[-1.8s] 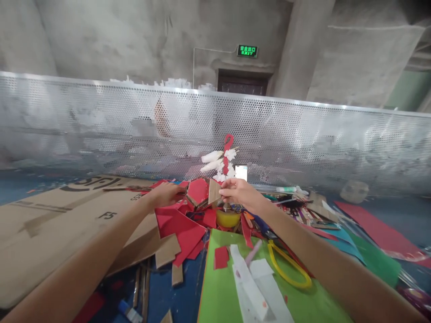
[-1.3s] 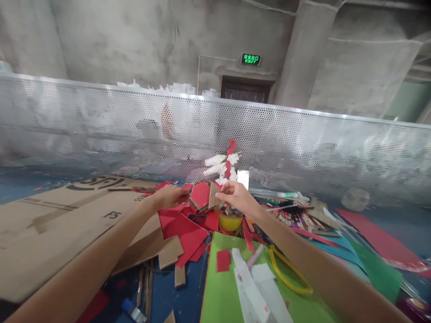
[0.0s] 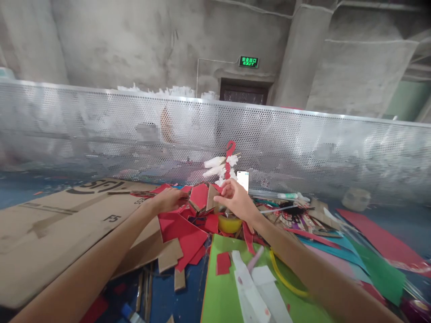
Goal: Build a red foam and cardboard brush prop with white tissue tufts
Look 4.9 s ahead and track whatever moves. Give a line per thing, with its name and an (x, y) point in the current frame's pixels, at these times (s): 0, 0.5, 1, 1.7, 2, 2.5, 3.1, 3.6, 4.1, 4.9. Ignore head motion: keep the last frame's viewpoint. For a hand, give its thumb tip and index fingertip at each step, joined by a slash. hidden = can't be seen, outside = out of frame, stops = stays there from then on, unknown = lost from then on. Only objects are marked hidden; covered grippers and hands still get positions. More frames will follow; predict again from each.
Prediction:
right hand: (214, 199)/(221, 190) (212, 205)/(205, 195) (210, 208)/(206, 194) (211, 204)/(209, 188) (213, 195)/(210, 184) (212, 198)/(211, 187) (212, 199)/(212, 185) (221, 203)/(221, 201) (223, 280)/(219, 266) (221, 220)/(219, 218)

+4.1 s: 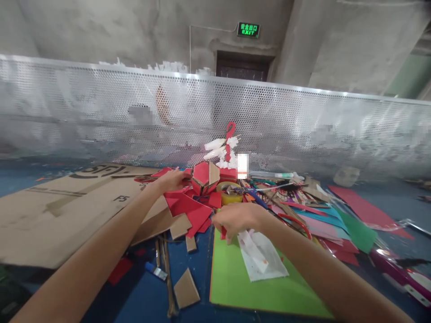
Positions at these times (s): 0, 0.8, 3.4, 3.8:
right hand: (227, 243)/(223, 233) (224, 196)/(221, 194) (252, 207)/(242, 209) (253, 204)/(251, 210)

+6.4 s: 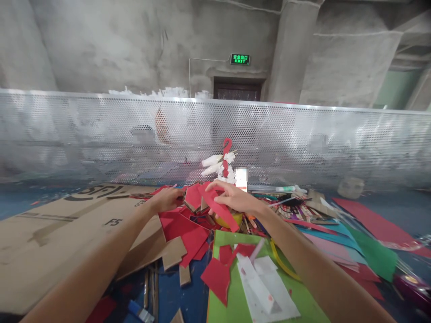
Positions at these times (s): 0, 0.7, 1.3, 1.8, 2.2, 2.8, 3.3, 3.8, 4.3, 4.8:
long tapered red foam strip: (220, 208) (218, 209) (211, 209) stops
right hand: (215, 202)/(209, 194) (210, 201)/(215, 199) (213, 196)/(214, 193) (211, 194)/(213, 191) stops

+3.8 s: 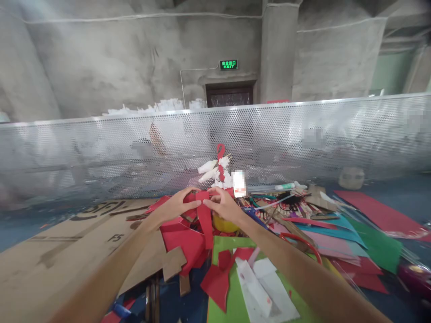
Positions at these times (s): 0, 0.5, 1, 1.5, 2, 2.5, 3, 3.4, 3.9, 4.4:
long tapered red foam strip: (205, 216) (204, 216) (204, 216) (204, 216) (210, 196) (207, 218) (206, 218) (206, 221) stops

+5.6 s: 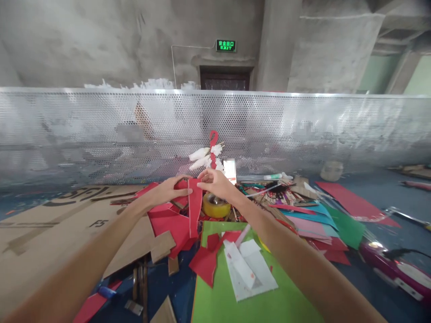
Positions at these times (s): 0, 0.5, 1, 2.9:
right hand: (197, 185)/(199, 181) (197, 182)/(200, 182) (218, 163)/(220, 164) (236, 210)/(238, 209)

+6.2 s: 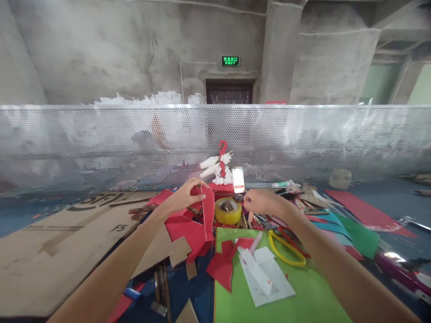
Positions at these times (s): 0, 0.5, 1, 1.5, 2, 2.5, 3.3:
pink pen: (251, 215) (222, 176) (216, 184) (214, 182) (212, 182) (211, 181) (217, 184)
right hand: (249, 204)/(249, 210) (221, 163)/(231, 171) (211, 189)/(214, 187) (209, 190)/(210, 185) (206, 188)/(208, 184) (205, 186)/(209, 184) (212, 190)/(214, 187)

